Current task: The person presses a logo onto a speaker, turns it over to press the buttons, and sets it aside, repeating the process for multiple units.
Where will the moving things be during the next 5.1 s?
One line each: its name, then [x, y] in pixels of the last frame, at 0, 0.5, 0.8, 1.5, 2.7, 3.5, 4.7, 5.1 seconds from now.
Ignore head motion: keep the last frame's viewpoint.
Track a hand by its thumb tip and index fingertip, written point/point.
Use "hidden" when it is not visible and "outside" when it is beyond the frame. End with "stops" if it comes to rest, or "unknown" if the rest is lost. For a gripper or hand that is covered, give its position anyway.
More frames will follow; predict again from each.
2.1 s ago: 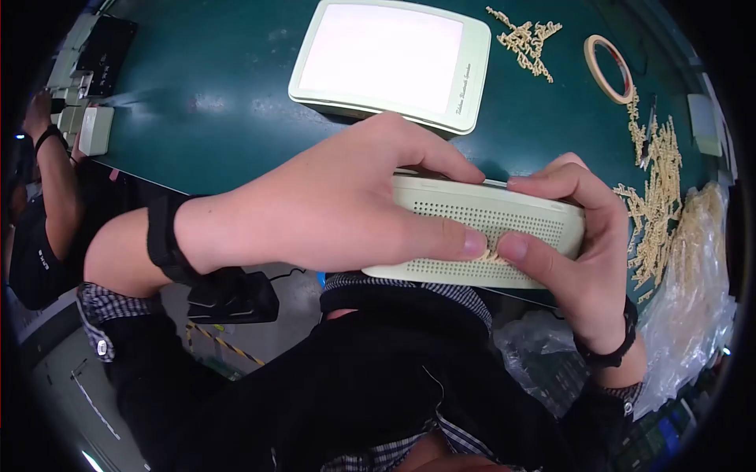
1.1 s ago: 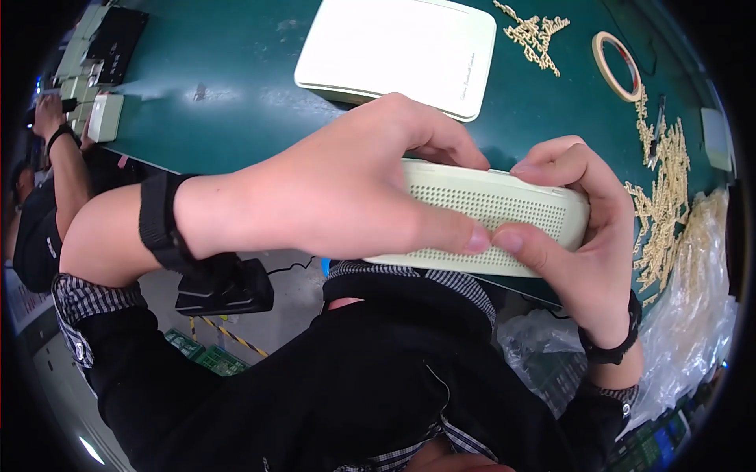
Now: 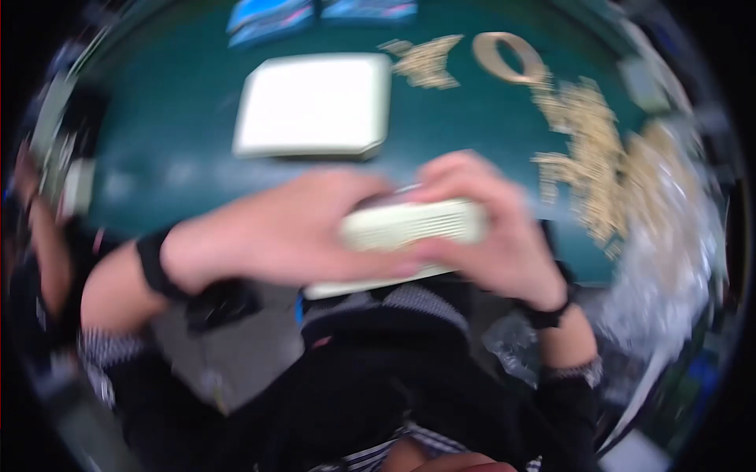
pale green speaker: [313, 106] [313, 106] [313, 106] [323, 101] [444, 183] stops
pale green speaker: [396, 242] [373, 260] [359, 266] [216, 198] [326, 97] [328, 97] [324, 96] [316, 97]
gold script logo: [402, 251] [398, 279] hidden hidden [322, 140] [323, 141] [321, 141] [314, 141]
left hand: [408, 276]/[394, 212] [372, 295]/[408, 202] [352, 307]/[387, 198] [205, 245]/[199, 148] [293, 135]/[324, 45] [293, 136]/[326, 47] [300, 139]/[327, 43] [221, 42]/[275, 23]
right hand: [412, 259]/[411, 208] [413, 272]/[411, 210] [397, 271]/[390, 192] [365, 160]/[359, 52] [467, 223]/[488, 190] [473, 223]/[481, 193] [465, 229]/[503, 198] [466, 231]/[504, 196]

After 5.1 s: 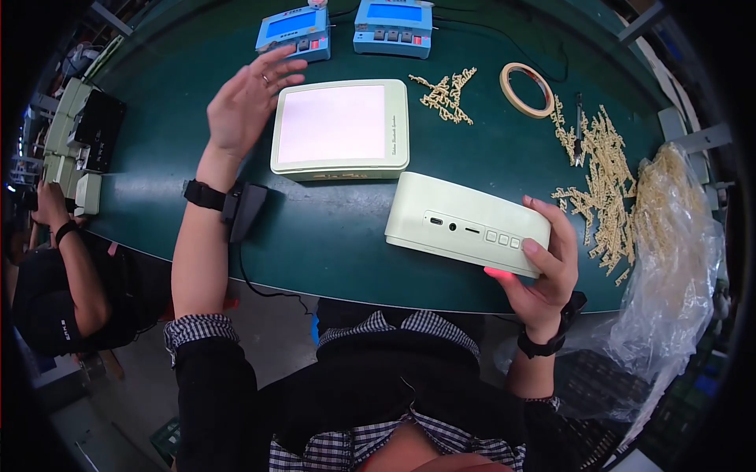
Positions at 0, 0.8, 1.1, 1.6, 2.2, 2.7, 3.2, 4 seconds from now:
pale green speaker: [468, 225] [467, 222] [461, 220] [491, 243] [495, 239] [492, 232] [496, 223] [592, 47]
pale green speaker: [341, 130] [341, 130] [341, 130] [320, 128] [331, 125] [344, 131] [342, 133] [346, 137]
left hand: [248, 67]/[301, 50] [265, 69]/[309, 63] [271, 68]/[309, 61] [281, 112]/[297, 75] [306, 130]/[312, 74] [328, 175]/[342, 102] [321, 170]/[341, 106] [327, 176]/[346, 106]
right hand: [485, 268]/[523, 237] [483, 267]/[501, 234] [474, 267]/[483, 237] [444, 268]/[463, 246] [446, 266]/[465, 244] [446, 268]/[463, 241] [449, 271]/[466, 243] [597, 44]/[608, 43]

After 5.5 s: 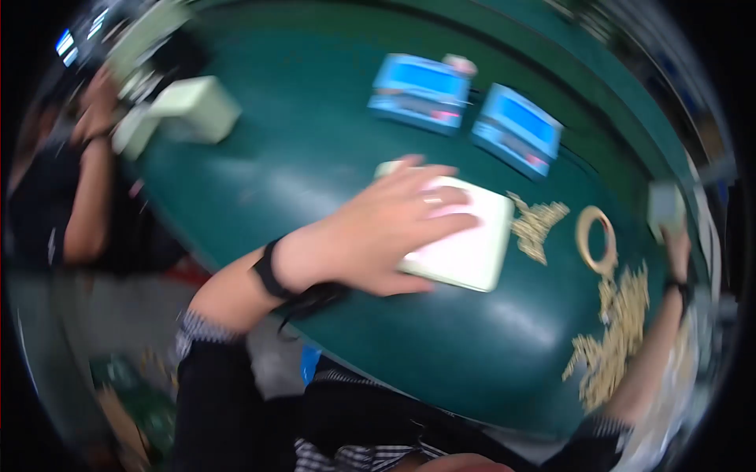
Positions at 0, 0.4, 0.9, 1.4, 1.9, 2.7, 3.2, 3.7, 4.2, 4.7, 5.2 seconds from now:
pale green speaker: [666, 206] [683, 285] stops
pale green speaker: [446, 230] [434, 218] stops
pale green speaker: [198, 110] [198, 110] [193, 114] [411, 388] [463, 379] [459, 377] [459, 378] [461, 379] [453, 373] [454, 377] [437, 407]
gold script logo: hidden hidden hidden [580, 250] [480, 382] [471, 381] [468, 383] [473, 387] [465, 383] [469, 388] hidden
left hand: [428, 274]/[477, 215] [213, 114]/[208, 65] [194, 102]/[172, 89] [330, 399]/[417, 366] [412, 386]/[501, 329] [412, 390]/[505, 331] [426, 398]/[502, 330] [454, 385]/[489, 338] [443, 382]/[444, 347] [443, 396]/[450, 357] [386, 422]/[461, 360]
right hand: [668, 228]/[683, 211] [589, 301]/[601, 249] [556, 217]/[553, 193] [589, 279]/[590, 254] [501, 401]/[485, 388] [496, 403]/[473, 383] [496, 406]/[468, 387] [492, 395]/[489, 363] [466, 387]/[466, 356] [468, 401]/[473, 360] [456, 447]/[468, 409]

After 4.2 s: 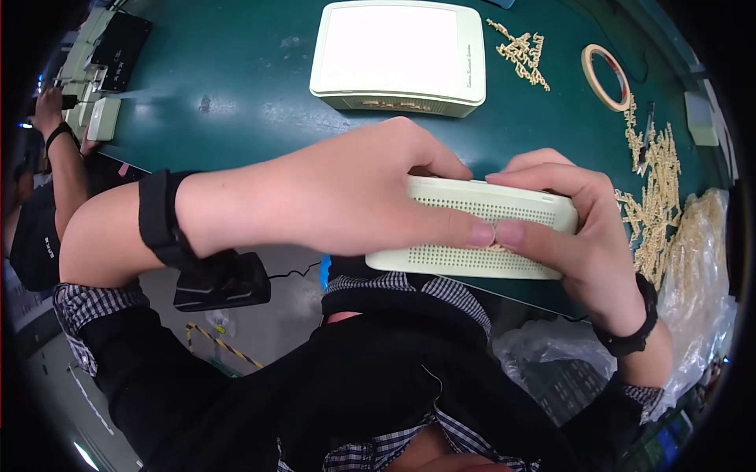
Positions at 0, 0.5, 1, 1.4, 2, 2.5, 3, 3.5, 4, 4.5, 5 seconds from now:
pale green speaker: [398, 57] [398, 57] [398, 57] [402, 51] [560, 167] [565, 158] stops
pale green speaker: [472, 228] [476, 232] [461, 290] [397, 236] [408, 95] [419, 83] [424, 89] [410, 80] stops
left hand: [462, 243]/[452, 201] [466, 261]/[464, 209] [391, 326]/[480, 211] [338, 270]/[438, 178] [351, 149]/[435, 43] [370, 129]/[445, 27] [372, 133]/[444, 30] outside outside outside outside
right hand: [499, 239]/[486, 192] [507, 263]/[498, 195] [504, 351]/[511, 277] [458, 108]/outside [542, 249]/[615, 195] [558, 237]/[603, 204] [576, 237]/[603, 193] [562, 237]/[605, 204] [567, 248]/[612, 215] [555, 247]/[607, 214] [565, 218]/[602, 172]

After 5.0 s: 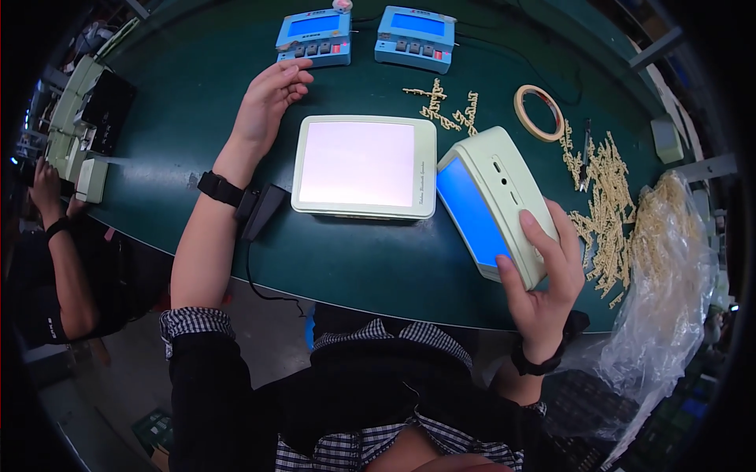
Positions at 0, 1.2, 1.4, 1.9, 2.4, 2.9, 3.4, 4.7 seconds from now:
pale green speaker: [496, 206] [530, 199] [534, 208] [541, 216] [566, 211] [633, 95] [615, 83] [637, 126]
pale green speaker: [365, 168] [373, 165] [333, 164] [346, 160] [363, 168] [368, 169] [375, 171] [370, 166]
left hand: [288, 65]/[310, 63] [347, 133]/[355, 102] [308, 119]/[318, 98] [319, 112]/[329, 92] [332, 125]/[340, 104] [329, 131]/[336, 109] [333, 137]/[335, 116] [130, 136]/[112, 134]
right hand: [498, 255]/[521, 215] [483, 249]/[516, 217] [475, 232]/[501, 211] [474, 235]/[500, 217] [494, 234]/[518, 207] [633, 89]/[645, 90] [612, 82]/[626, 75] [474, 137]/[489, 125]

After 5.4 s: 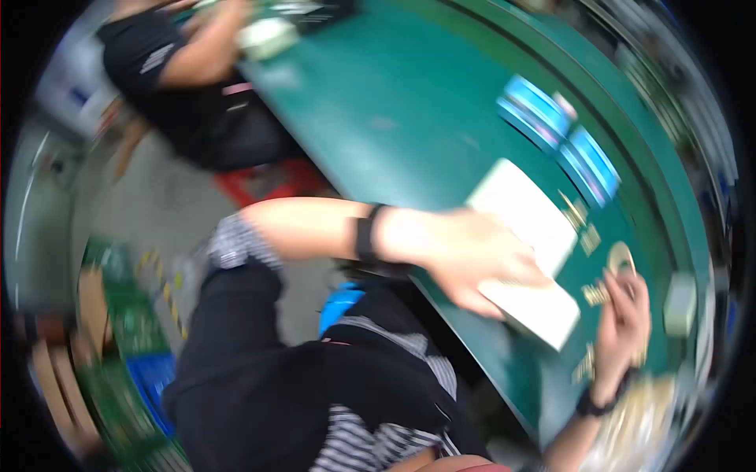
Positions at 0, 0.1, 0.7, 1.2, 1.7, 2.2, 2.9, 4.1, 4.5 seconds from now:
gold script logo: [598, 293] [572, 313] [544, 292] [535, 307] [529, 309] [526, 323] [516, 318] [523, 314] [527, 313]
left hand: [495, 313]/[546, 281] [494, 311]/[546, 274] [520, 286]/[538, 276] [513, 253]/[526, 247] [520, 304]/[539, 287] [512, 317]/[527, 299] [522, 315]/[521, 304] [554, 293]/[537, 303] [544, 295]/[539, 297]
right hand: [612, 295]/[610, 274] [591, 316]/[596, 290] [550, 310]/[559, 288] [540, 330]/[545, 308] [535, 338]/[549, 307] [531, 320]/[542, 298] [542, 328]/[547, 290] [527, 333]/[541, 315] [528, 326]/[544, 308]

